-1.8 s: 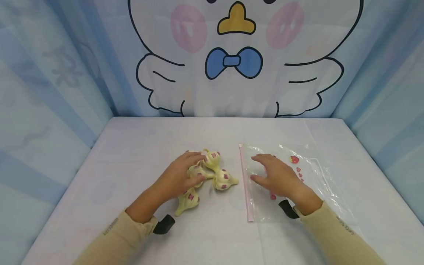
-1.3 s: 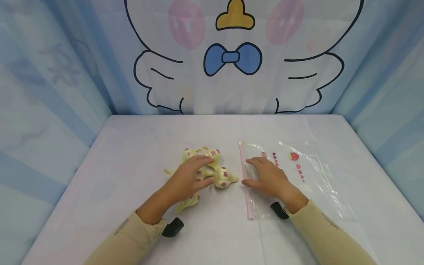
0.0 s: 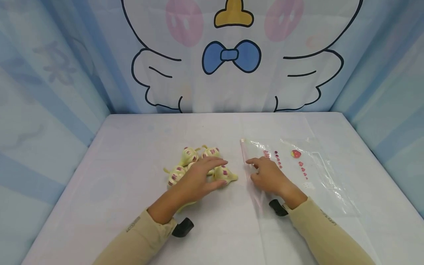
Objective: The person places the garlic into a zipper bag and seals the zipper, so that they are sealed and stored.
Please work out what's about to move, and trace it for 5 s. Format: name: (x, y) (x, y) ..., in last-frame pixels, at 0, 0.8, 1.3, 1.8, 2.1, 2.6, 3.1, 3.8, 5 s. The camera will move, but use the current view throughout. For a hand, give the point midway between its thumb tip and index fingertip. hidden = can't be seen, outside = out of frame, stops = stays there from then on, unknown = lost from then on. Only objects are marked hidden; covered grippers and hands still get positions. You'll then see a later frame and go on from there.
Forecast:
clear zipper bag with pink seal: (295, 177) (295, 173) (291, 171) (282, 169) (276, 166) (272, 159) (273, 157) (275, 158) (273, 162)
left hand: (228, 172) (243, 168) (254, 161) (251, 165) (250, 165) (246, 163) (247, 162) (245, 162) (253, 167)
right hand: (251, 167) (257, 165) (257, 166) (262, 163) (271, 159) (292, 147) (296, 142) (293, 148) (285, 151)

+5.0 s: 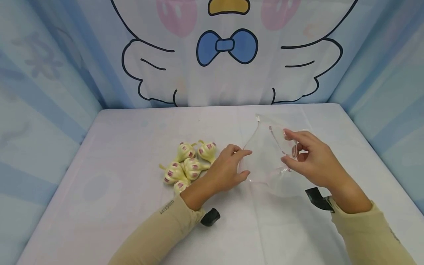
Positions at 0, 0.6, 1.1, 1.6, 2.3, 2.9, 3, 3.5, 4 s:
garlic bulb with purple marks: (182, 187) (182, 187) (182, 187) (182, 187) (185, 191) (187, 195) (189, 195) (212, 184) (239, 168)
left hand: (251, 162) (255, 162) (249, 160) (222, 163) (194, 183) (195, 188) (196, 188) (216, 180) (241, 163)
right hand: (283, 144) (277, 146) (275, 146) (275, 146) (274, 147) (274, 148) (274, 148) (272, 149) (270, 149)

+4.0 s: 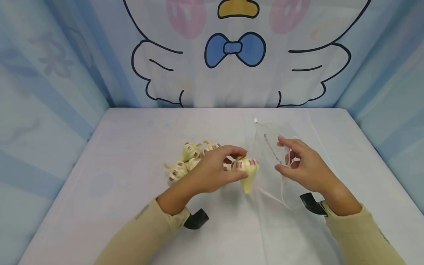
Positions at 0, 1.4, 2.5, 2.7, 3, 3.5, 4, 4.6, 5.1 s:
garlic bulb with purple marks: (246, 169) (260, 160) (267, 164) (271, 161) stops
left hand: (247, 165) (258, 159) (257, 160) (257, 160) (259, 163) (236, 161) (226, 166) (229, 172) (227, 169)

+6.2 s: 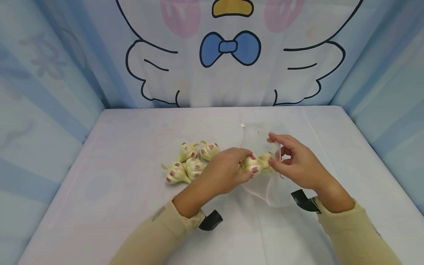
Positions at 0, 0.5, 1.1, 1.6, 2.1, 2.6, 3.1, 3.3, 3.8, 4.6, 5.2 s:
garlic bulb with purple marks: (251, 166) (250, 165) (249, 166) (254, 166) (256, 171) (260, 170) stops
garlic bulb with purple marks: (176, 173) (176, 173) (176, 173) (176, 173) (176, 173) (176, 173) (176, 173) (176, 173) (174, 174) (172, 175) (168, 176)
left hand: (254, 164) (251, 163) (249, 166) (252, 163) (252, 167) (251, 168) (239, 165) (228, 163) (201, 158) (175, 172) (170, 173)

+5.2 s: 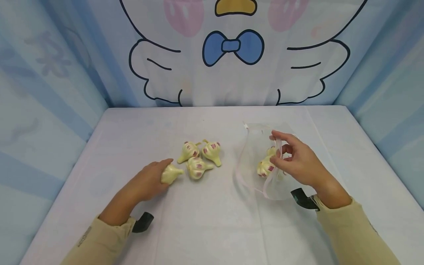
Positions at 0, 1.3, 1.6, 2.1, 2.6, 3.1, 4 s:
garlic bulb with purple marks: (170, 174) (211, 169) (226, 170) (240, 169) (247, 171) (250, 172) (257, 174)
left hand: (172, 172) (214, 171) (230, 170) (246, 169) (251, 171) (249, 170) (255, 173)
right hand: (271, 145) (270, 145) (269, 145) (266, 146) (262, 148) (261, 148) (259, 148)

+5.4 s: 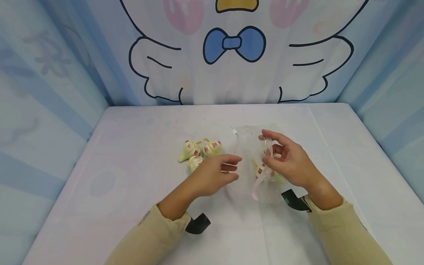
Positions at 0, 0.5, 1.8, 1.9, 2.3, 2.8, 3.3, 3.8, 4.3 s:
garlic bulb with purple marks: (195, 164) (195, 164) (199, 166) (199, 166) (200, 167) (202, 168) (218, 170) (238, 174) (246, 176)
left hand: (241, 168) (212, 159) (202, 163) (202, 163) (203, 165) (205, 165) (223, 169) (243, 173) (250, 176)

